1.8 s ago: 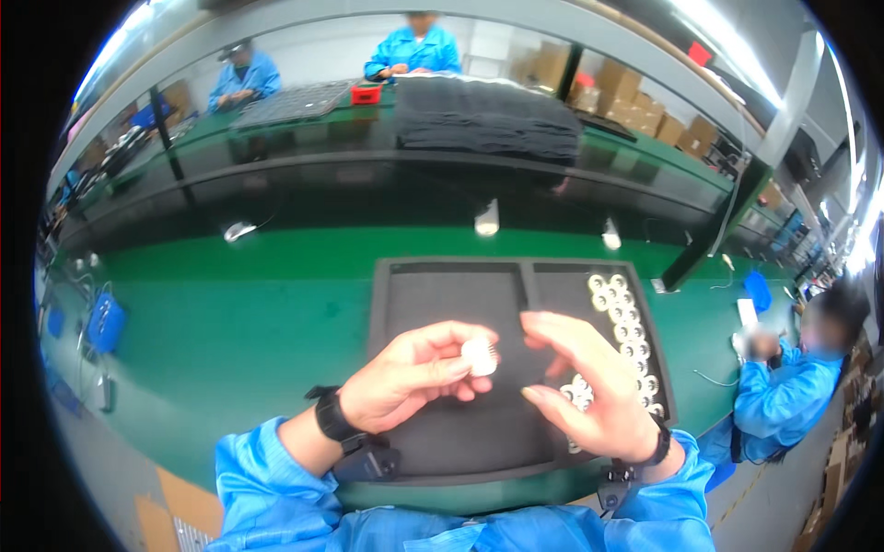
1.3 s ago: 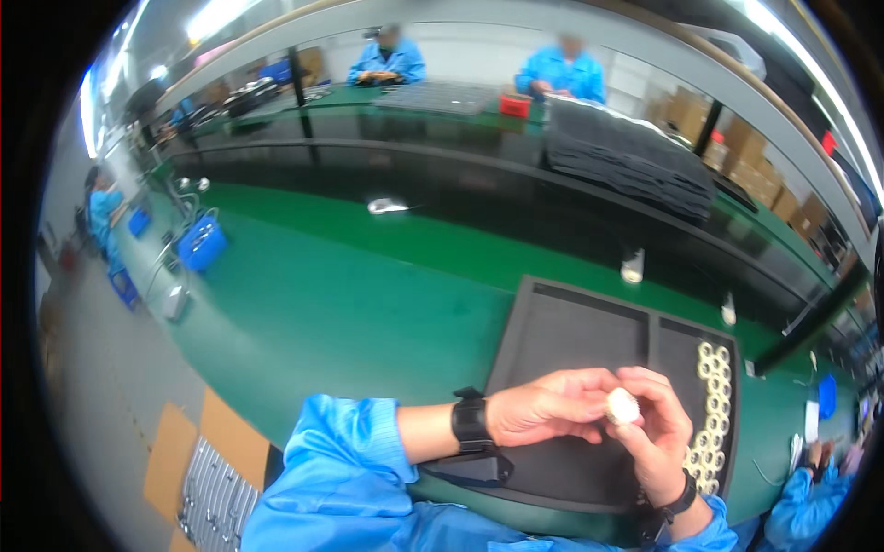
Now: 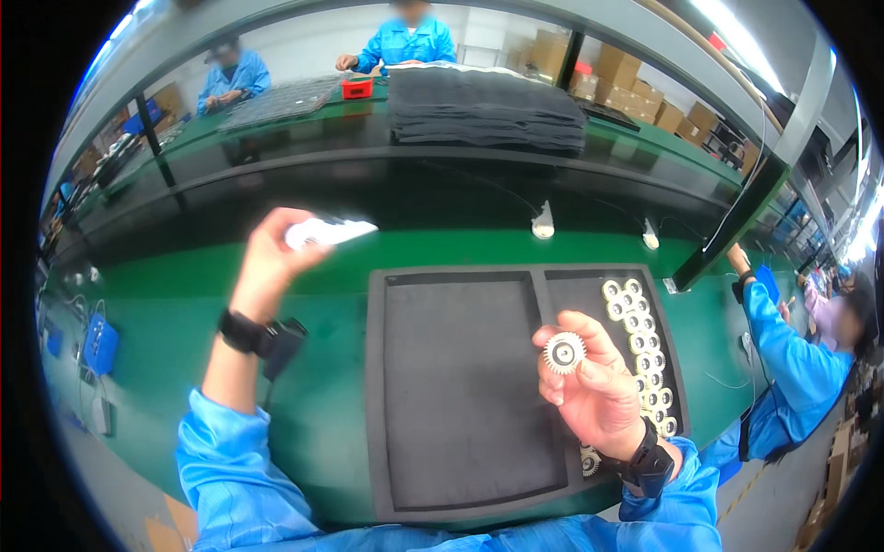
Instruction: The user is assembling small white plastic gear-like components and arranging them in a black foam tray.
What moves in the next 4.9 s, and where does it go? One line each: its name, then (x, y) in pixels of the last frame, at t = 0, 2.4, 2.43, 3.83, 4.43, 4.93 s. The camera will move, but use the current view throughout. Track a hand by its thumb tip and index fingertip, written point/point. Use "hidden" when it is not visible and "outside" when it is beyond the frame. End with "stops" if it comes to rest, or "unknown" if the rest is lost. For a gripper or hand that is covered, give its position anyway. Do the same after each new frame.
white plastic gear: (564, 353) (394, 322) (373, 261) (298, 260) stops
white plastic housing with wire: (323, 233) (424, 340) (408, 281) (301, 254) stops
white plastic gear: hidden hidden hidden (469, 406) (483, 399) (482, 382)
left hand: (325, 249)/(315, 224) (413, 360)/(418, 286) (384, 292)/(387, 224) (482, 418)/(460, 384) (478, 370)/(488, 372) (495, 327)/(502, 342)
right hand: (589, 367)/(562, 315) (565, 390)/(568, 343) (589, 367)/(594, 324) (474, 429)/(474, 391) (487, 412)/(479, 381) (492, 388)/(486, 365)

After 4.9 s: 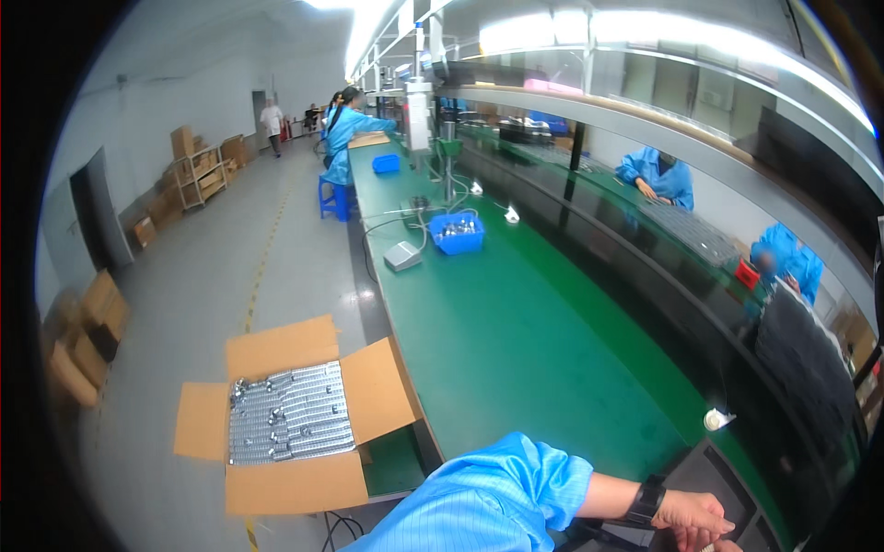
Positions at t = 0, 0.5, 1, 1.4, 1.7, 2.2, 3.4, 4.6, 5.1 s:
white plastic gear: (709, 548) (698, 547) (672, 542) (678, 543) (679, 546) (672, 546) outside stops
left hand: (728, 530)/(715, 542) (718, 508)/(715, 516) (699, 504)/(696, 512) (705, 504)/(701, 512) (706, 508)/(701, 516) (701, 508)/(696, 516) (701, 524)/(696, 531) stops
right hand: outside/(722, 540) (691, 548)/(708, 532) (661, 551)/(683, 532) outside/(688, 537) outside/(689, 539) outside/(681, 543) outside/(679, 549) outside/(682, 547) outside/(682, 547)

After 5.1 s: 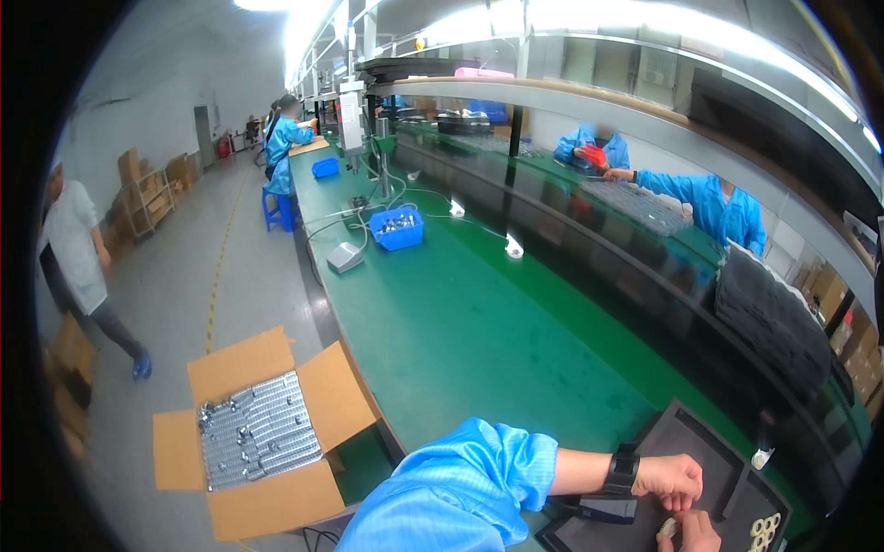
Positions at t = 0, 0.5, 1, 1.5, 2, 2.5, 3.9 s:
white plastic gear: (667, 529) (663, 534) (668, 531) (674, 529) (677, 526) (697, 486) (720, 514)
white plastic housing with wire: (514, 247) (514, 247) (514, 247) (514, 247) (514, 247) (564, 273) (733, 498)
left hand: (697, 492)/(693, 498) (700, 492)/(697, 495) (700, 491)/(696, 495) (699, 492)/(696, 496) (674, 398)/(671, 392) (572, 295)/(539, 277) (666, 545)/(698, 510)
right hand: (674, 527)/(679, 517) (674, 527)/(681, 518) (677, 526)/(684, 517) (682, 524)/(688, 516) (683, 525)/(689, 516) (682, 525)/(691, 509) (691, 540)/(709, 514)

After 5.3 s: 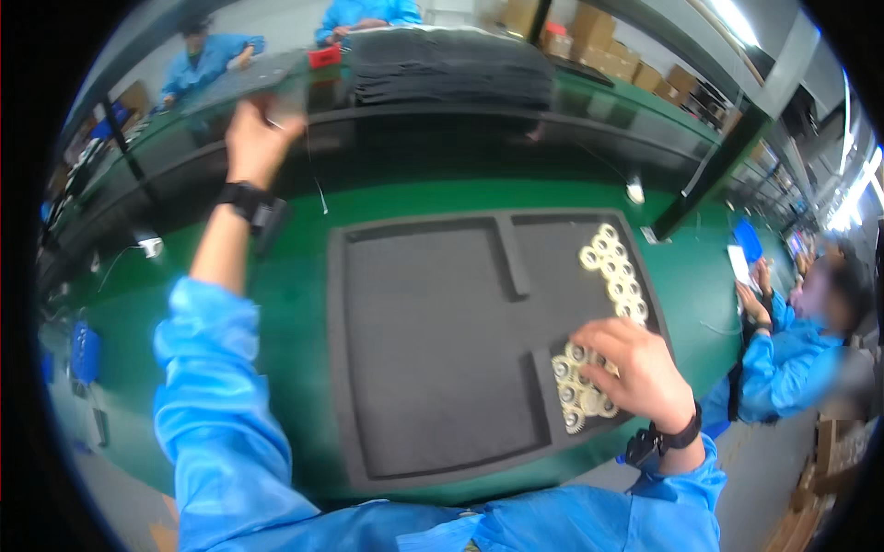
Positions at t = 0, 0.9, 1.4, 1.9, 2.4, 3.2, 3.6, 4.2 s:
white plastic housing with wire: (283, 110) (239, 207) stops
white plastic gear: hidden (602, 346) (460, 352) (450, 316) (460, 385) (458, 364) (478, 329) (475, 356)
white plastic housing with wire: (151, 247) (151, 247) (151, 247) (151, 247) (151, 247) (250, 197) (441, 295) (465, 345)
left hand: (304, 122)/(282, 100) (487, 412)/(474, 363) (445, 314)/(473, 304) (452, 323)/(476, 320) (407, 360)/(412, 354) (240, 214)/(225, 203) (421, 357)/(401, 283) (457, 406)/(430, 334)
right hand: (594, 366)/(588, 341) (591, 363)/(592, 341) (460, 356)/(434, 316) (459, 350)/(447, 293) (453, 421)/(439, 382) (451, 387)/(438, 349) (475, 366)/(459, 310) (473, 389)/(451, 341)

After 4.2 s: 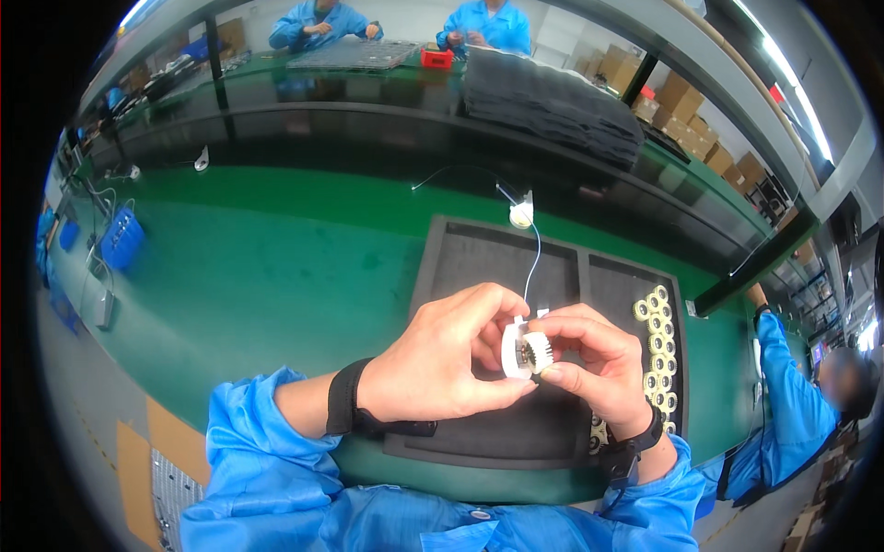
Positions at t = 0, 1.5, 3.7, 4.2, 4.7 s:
white plastic gear: (539, 353) (323, 51) (492, 197) stops
white plastic housing with wire: (515, 351) (331, 36) (495, 186) stops
white plastic gear: hidden (640, 311) (590, 503) (623, 488) (647, 362)
black foam tray: (550, 338) (550, 338) (522, 350) (497, 331) (479, 242)
left hand: (526, 384)/(522, 318) (351, 56)/(321, 44) (568, 267)/(559, 242) (547, 217)/(520, 217) (406, 132)/(407, 147)
right hand: (542, 373)/(537, 329) (650, 327)/(646, 296) (588, 517)/(585, 489) (626, 493)/(619, 465) (653, 373)/(642, 352)

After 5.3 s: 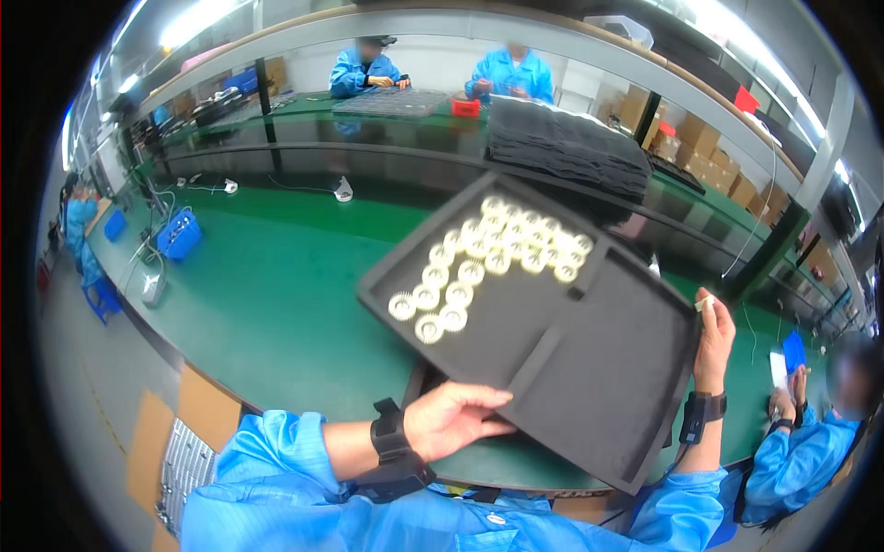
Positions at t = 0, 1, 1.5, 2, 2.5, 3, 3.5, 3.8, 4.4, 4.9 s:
white plastic gear: (704, 304) (588, 314) (568, 317) (535, 278) (517, 309) (506, 318) (495, 358) (484, 279) hidden hidden
white plastic housing with wire: (343, 190) (343, 190) (372, 194) (458, 220) (471, 271) (465, 283) (450, 305) (459, 235) (413, 209) hidden
left hand: (504, 393)/(522, 379) (416, 291)/(427, 285) (390, 209)/(365, 198) (458, 247)/(460, 216) (504, 332)/(504, 289) (502, 351)/(504, 302) (485, 383)/(520, 321) (480, 295)/(499, 243) (419, 219)/(406, 203) (403, 156)/(385, 150)
right hand: (707, 302)/(703, 291) (585, 331)/(590, 288) (568, 333)/(573, 299) (539, 294)/(533, 261) (524, 324)/(518, 290) (521, 335)/(509, 298) (502, 376)/(494, 344) (533, 327)/(518, 280) (517, 323)/(507, 300) (515, 328)/(516, 300)

